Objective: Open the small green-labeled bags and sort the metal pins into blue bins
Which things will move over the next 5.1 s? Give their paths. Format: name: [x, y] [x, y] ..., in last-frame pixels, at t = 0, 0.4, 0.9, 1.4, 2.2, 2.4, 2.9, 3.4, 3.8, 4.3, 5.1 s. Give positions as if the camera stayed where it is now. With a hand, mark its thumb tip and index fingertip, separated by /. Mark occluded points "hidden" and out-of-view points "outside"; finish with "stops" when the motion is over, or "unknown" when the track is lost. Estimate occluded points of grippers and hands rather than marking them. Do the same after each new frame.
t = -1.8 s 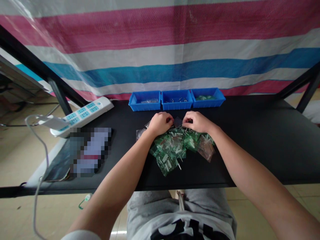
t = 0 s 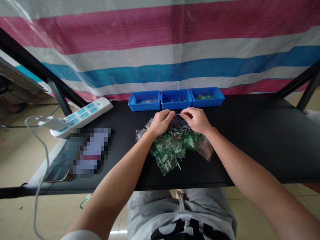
thin metal pin: [178, 115] [178, 114] [177, 115] [178, 115] [165, 103] [165, 102] hidden hidden hidden hidden hidden
left hand: [175, 112]/[174, 120] [175, 114]/[173, 118] [175, 113]/[174, 121] [176, 115]/[174, 119] [164, 105]/[164, 106] [163, 104]/[163, 105] [170, 114]/[168, 115] [174, 119]/[170, 119] stops
right hand: [180, 114]/[180, 117] [180, 114]/[181, 118] [180, 115]/[180, 116] [180, 115]/[180, 119] [181, 118]/[182, 119] [181, 119]/[181, 120] [186, 117]/[182, 118] [184, 126]/[181, 119] [182, 125]/[181, 118] [181, 122]/[181, 120] [184, 126]/[183, 116]

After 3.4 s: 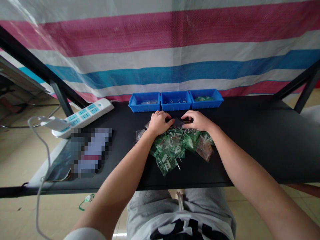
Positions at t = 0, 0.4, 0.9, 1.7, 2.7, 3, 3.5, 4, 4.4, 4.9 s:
thin metal pin: hidden hidden hidden hidden hidden hidden hidden [196, 118] [181, 121] [182, 122]
left hand: [174, 120]/[170, 120] [174, 121]/[171, 120] [174, 121]/[171, 120] [174, 120]/[171, 119] [171, 117]/[173, 120] [169, 117]/[173, 117] [169, 120]/[173, 118] [169, 118]/[173, 117] [178, 122]/[177, 124] [179, 123]/[177, 125]
right hand: [183, 127]/[181, 120] [182, 126]/[181, 119] [180, 123]/[181, 121] [184, 127]/[183, 117] [188, 118]/[187, 116] [192, 115]/[192, 109] [197, 118]/[195, 118] [198, 122]/[198, 123] [183, 124]/[183, 125] [183, 120]/[189, 128]

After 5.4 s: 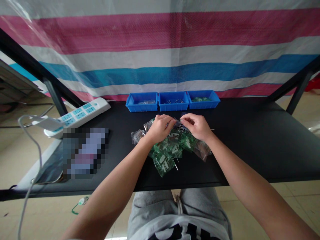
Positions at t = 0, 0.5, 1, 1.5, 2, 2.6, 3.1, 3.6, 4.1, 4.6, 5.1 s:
thin metal pin: [178, 120] [177, 117] [168, 98] hidden hidden hidden hidden hidden hidden hidden hidden
left hand: [175, 121]/[174, 127] [172, 118]/[173, 118] [165, 98]/[165, 100] [168, 93]/[164, 90] [163, 119]/[164, 121] [166, 123]/[167, 122] [171, 124]/[172, 121] [179, 129]/[178, 125] [177, 125]/[177, 114] [175, 124]/[174, 126] [174, 122]/[173, 122]
right hand: [180, 121]/[180, 122] [186, 119]/[185, 120] [185, 120]/[185, 122] [186, 120]/[186, 122] [188, 120]/[186, 122] [179, 126]/[178, 125] [178, 125]/[178, 127] [181, 120]/[185, 118] [181, 118]/[184, 118] [181, 120]/[184, 121] [179, 120]/[181, 126]

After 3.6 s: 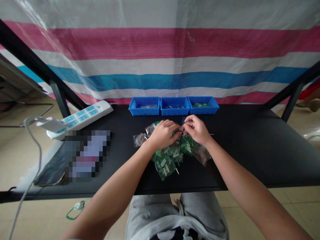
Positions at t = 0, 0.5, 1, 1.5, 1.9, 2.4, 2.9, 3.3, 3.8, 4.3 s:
thin metal pin: [182, 127] [180, 125] [180, 126] [179, 125] [178, 124] [178, 124] [170, 103] hidden hidden hidden
left hand: [180, 133]/[180, 130] [179, 129]/[179, 119] [177, 129]/[176, 131] [176, 126]/[175, 127] [175, 125]/[174, 131] [175, 127]/[174, 130] [168, 105]/[166, 106] [169, 111]/[167, 109] [164, 120]/[164, 121] [163, 121]/[163, 121]
right hand: [182, 125]/[186, 123] [183, 123]/[185, 123] [183, 125]/[185, 125] [180, 124]/[183, 131] [180, 125]/[181, 125] [180, 124]/[181, 126] [184, 125]/[183, 125] [186, 125]/[184, 126] [185, 125]/[183, 127] [179, 125]/[177, 124]

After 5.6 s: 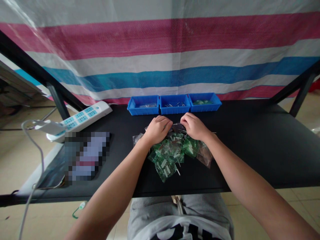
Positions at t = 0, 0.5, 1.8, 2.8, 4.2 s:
thin metal pin: [177, 124] [177, 123] [183, 105] hidden hidden
left hand: [172, 123]/[171, 127] [173, 124]/[174, 125] [170, 123]/[169, 122] [163, 124]/[169, 122] [172, 126]/[174, 126]
right hand: [182, 121]/[182, 126] [179, 122]/[179, 127] [186, 117]/[185, 109] [185, 121]/[184, 121] [177, 121]/[179, 121]

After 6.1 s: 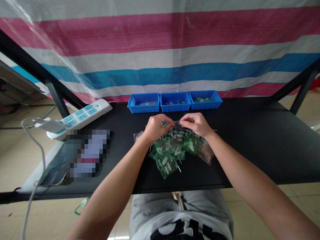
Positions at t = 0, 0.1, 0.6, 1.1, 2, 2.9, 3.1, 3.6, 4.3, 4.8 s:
small green bag of pins: [164, 124] [164, 124] [164, 124] [164, 124] [164, 122] [171, 118] [174, 120] [177, 118] [173, 118] [174, 117]
thin metal pin: [177, 121] [176, 118] [189, 102] hidden hidden hidden hidden hidden hidden hidden
left hand: [174, 124]/[172, 124] [174, 123]/[171, 121] [171, 121]/[170, 120] [164, 119]/[169, 117] [164, 122]/[157, 117] [169, 117]/[162, 110] [174, 120]/[167, 112] [171, 114]/[168, 114] [169, 119]/[170, 119] [168, 118]/[166, 107]
right hand: [179, 123]/[179, 124] [182, 119]/[181, 120] [192, 115]/[188, 103] [190, 114]/[187, 107] [189, 116]/[185, 114] [174, 125]/[174, 121] [176, 123]/[178, 127] [181, 118]/[176, 113] [180, 125]/[174, 119] [182, 126]/[174, 118]

